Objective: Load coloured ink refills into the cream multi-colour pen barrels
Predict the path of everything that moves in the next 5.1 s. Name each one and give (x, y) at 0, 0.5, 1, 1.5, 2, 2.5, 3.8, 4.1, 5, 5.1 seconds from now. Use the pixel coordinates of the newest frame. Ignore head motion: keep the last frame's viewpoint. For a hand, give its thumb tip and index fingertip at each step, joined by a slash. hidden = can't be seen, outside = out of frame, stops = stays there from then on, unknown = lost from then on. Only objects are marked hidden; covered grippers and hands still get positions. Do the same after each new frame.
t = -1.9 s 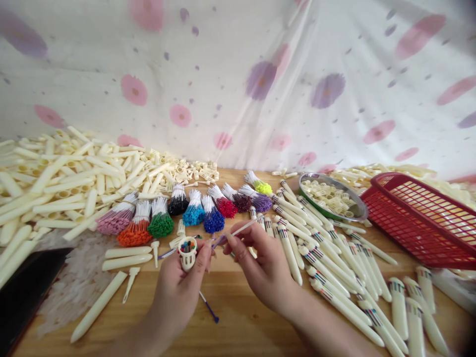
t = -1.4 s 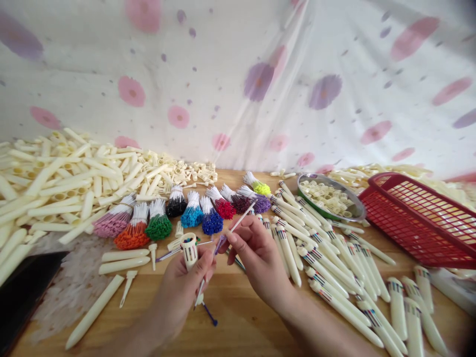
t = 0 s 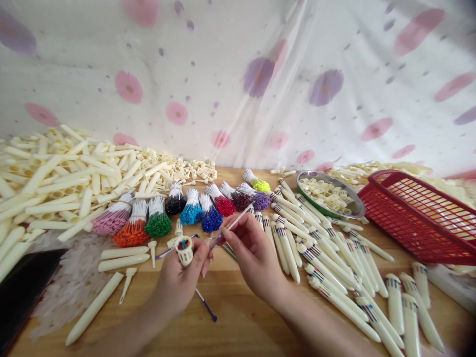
cream multi-colour pen barrel: (185, 254) (200, 257) (189, 253) (194, 274) (193, 258) (186, 266) (181, 255) (194, 263) (176, 244) (179, 243)
purple ink refill: (208, 251) (217, 253) (208, 283) (210, 251) (210, 277) (220, 251) (205, 276) (217, 261) (199, 256) (201, 255)
pink ink refill: (235, 222) (225, 223) (245, 220) (240, 221) (242, 225) (233, 225) (243, 220) (237, 224) (238, 216) (238, 218)
left hand: (210, 243)/(207, 263) (226, 259)/(221, 279) (223, 258)/(222, 262) (210, 261)/(214, 252) (220, 257)/(216, 281) (217, 257)/(221, 253) (216, 254)/(212, 271) (217, 260)/(213, 283) (205, 238)/(205, 248) (210, 238)/(206, 244)
right hand: (226, 231)/(227, 233) (224, 237)/(229, 237) (236, 233)/(238, 233) (229, 232)/(231, 232) (233, 232)/(236, 233) (231, 233)/(232, 227) (235, 231)/(236, 231) (230, 239)/(230, 238) (233, 224)/(232, 222) (237, 243)/(234, 243)

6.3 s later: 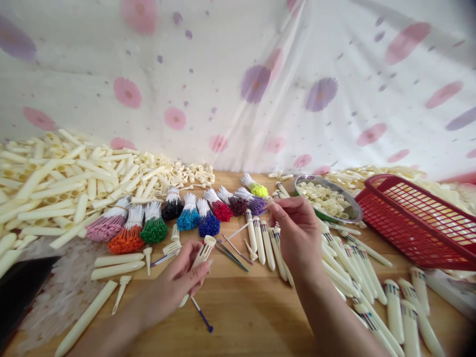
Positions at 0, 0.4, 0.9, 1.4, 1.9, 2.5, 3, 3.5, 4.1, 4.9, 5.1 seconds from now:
cream multi-colour pen barrel: (202, 257) (207, 259) (208, 261) (208, 260) (202, 258) (202, 258) (204, 259) (198, 256) (182, 263) (183, 281) (183, 281)
purple ink refill: (248, 224) (237, 231) (230, 236) (227, 238) (218, 245) (215, 243) (217, 241) hidden hidden hidden hidden
teal tweezers: (232, 256) (232, 256) (232, 256) (232, 256) (232, 256) (232, 256) (232, 256) (232, 256) (225, 223) (209, 269) (209, 269)
left hand: (210, 259)/(210, 260) (213, 263)/(211, 265) (213, 265)/(213, 265) (213, 265)/(210, 268) (208, 262)/(204, 261) (208, 261)/(204, 260) (210, 266)/(205, 267) (202, 263)/(199, 260) (182, 271)/(188, 262) (181, 272)/(190, 300) (182, 272)/(194, 297)
right hand: (271, 204)/(277, 208) (257, 211)/(260, 215) (237, 223)/(244, 227) (231, 227)/(239, 233) (222, 241)/(220, 247) (218, 244)/(225, 250) (218, 246)/(225, 255) (223, 235)/(227, 238) (235, 233)/(230, 233) (229, 271)/(222, 272) (229, 271)/(223, 273)

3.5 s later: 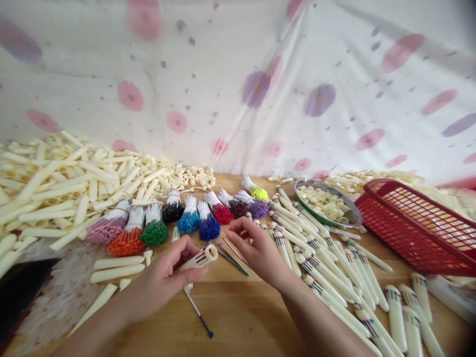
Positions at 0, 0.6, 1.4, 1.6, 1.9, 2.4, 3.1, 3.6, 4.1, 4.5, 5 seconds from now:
cream multi-colour pen barrel: (199, 260) (183, 266) (184, 285) (184, 285) (186, 284) (192, 266) (191, 261) (190, 259) (195, 260) (188, 247) (181, 239)
teal tweezers: (233, 261) (227, 227) (213, 275) (213, 275) (215, 273) (220, 264) (242, 259) (221, 258) (220, 235) (226, 242) (228, 262)
left hand: (203, 267)/(200, 264) (183, 275)/(189, 266) (182, 276)/(191, 305) (183, 275)/(195, 302) (183, 278)/(196, 299) (192, 274)/(198, 263) (193, 271)/(191, 258) (198, 266)/(194, 256) (201, 268)/(195, 260) (193, 253)/(188, 247) (188, 245)/(182, 240)
right hand: (224, 238)/(228, 242) (236, 237)/(231, 236) (230, 275)/(224, 276) (231, 275)/(224, 277) (233, 276)/(225, 278) (232, 263)/(232, 272) (240, 264)/(236, 259) (224, 264)/(217, 261) (225, 242)/(229, 245) (225, 243)/(228, 245) (262, 191)/(264, 193)

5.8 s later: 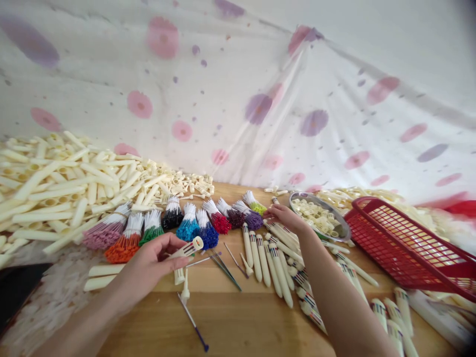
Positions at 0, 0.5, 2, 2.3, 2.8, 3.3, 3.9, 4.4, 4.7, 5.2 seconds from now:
cream multi-colour pen barrel: (186, 250) (194, 251) (199, 262) (199, 262) (202, 264) (202, 262) (201, 262) (186, 266) stops
teal tweezers: (226, 271) (226, 271) (226, 271) (226, 271) (226, 271) (226, 271) (223, 261) (221, 255) (234, 247) (221, 269)
yellow ink refill: hidden (230, 242) (226, 258) (225, 259) (221, 262) (220, 258) (217, 258) (195, 274) stops
left hand: (193, 255)/(189, 250) (189, 253)/(198, 246) (193, 264)/(204, 255) (193, 265)/(203, 254) (194, 267)/(208, 253) (195, 266)/(206, 256) (195, 267)/(206, 256) (188, 275)/(189, 261) (188, 271)/(190, 260) (188, 270)/(192, 260)
right hand: (264, 207)/(261, 209) (258, 241)/(262, 253) (244, 253)/(256, 268) (244, 257)/(255, 272) (223, 260)/(227, 269) (224, 257)/(225, 266) (221, 263)/(219, 254) (228, 261)/(226, 258) (244, 247)/(243, 250) (239, 272)/(228, 270)

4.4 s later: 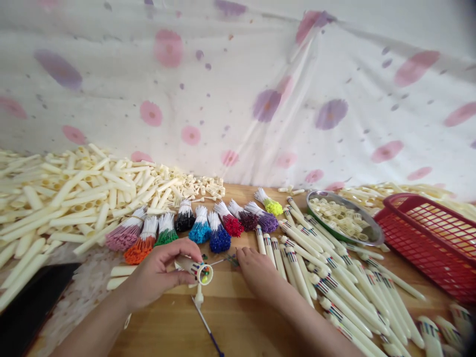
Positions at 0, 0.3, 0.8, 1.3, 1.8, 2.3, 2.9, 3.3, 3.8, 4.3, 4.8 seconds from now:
cream multi-colour pen barrel: (196, 270) (197, 270) (199, 270) (201, 273) (202, 275) (205, 278) (207, 280) (204, 280) (206, 280) stops
teal tweezers: (234, 259) (247, 251) (230, 275) (227, 282) (229, 282) (229, 280) (231, 280) stops
yellow ink refill: (205, 279) (206, 279) (209, 279) (213, 283) (213, 285) (215, 286) hidden hidden hidden hidden hidden
left hand: (199, 279)/(199, 265) (198, 275)/(200, 264) (199, 274)/(203, 264) (201, 279)/(208, 268) (200, 283)/(209, 271) (200, 283)/(212, 272) (204, 282)/(214, 276) (200, 287)/(213, 274) (202, 286)/(214, 275) stops
right hand: (241, 264)/(239, 261) (257, 251)/(256, 253) (251, 278)/(239, 276) (250, 280)/(238, 286) (252, 282)/(240, 285) (253, 283)/(239, 283) (252, 293)/(239, 282) (257, 299)/(239, 283) (258, 294)/(241, 283) (257, 294)/(239, 281) (260, 297)/(240, 282)

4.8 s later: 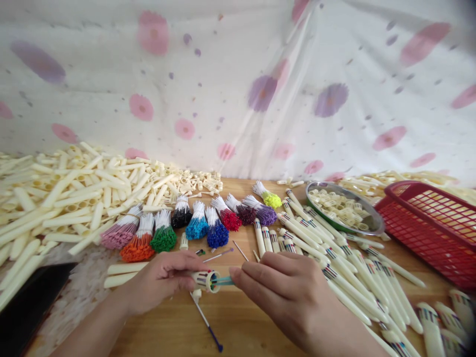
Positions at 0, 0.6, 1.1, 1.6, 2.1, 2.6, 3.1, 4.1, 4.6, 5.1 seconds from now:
cream multi-colour pen barrel: (202, 279) (202, 279) (201, 272) (190, 260) (194, 267) (193, 268) (192, 262) (166, 302) (178, 301) (176, 302)
teal tweezers: (224, 281) (224, 281) (224, 279) hidden hidden hidden (223, 271) stops
cream pen plunger cap: (197, 295) (197, 295) (197, 295) (197, 295) (197, 295) (197, 295) (197, 295) (212, 259) (203, 300) (193, 301)
left hand: (198, 283)/(211, 273) (198, 283)/(212, 273) (198, 281)/(208, 268) (193, 266)/(191, 258) (196, 274)/(198, 265) (195, 277)/(198, 265) (198, 266)/(199, 259) (166, 310)/(168, 300) (169, 305)/(178, 292) (172, 308)/(181, 295)
right hand: (253, 294)/(234, 278) (249, 294)/(234, 282) (253, 288)/(236, 275) (235, 267)/(229, 260) (231, 287)/(209, 277) (237, 288)/(210, 277) (227, 281)/(204, 260) (227, 265)/(216, 254) (217, 305)/(210, 296) (204, 306)/(201, 290)

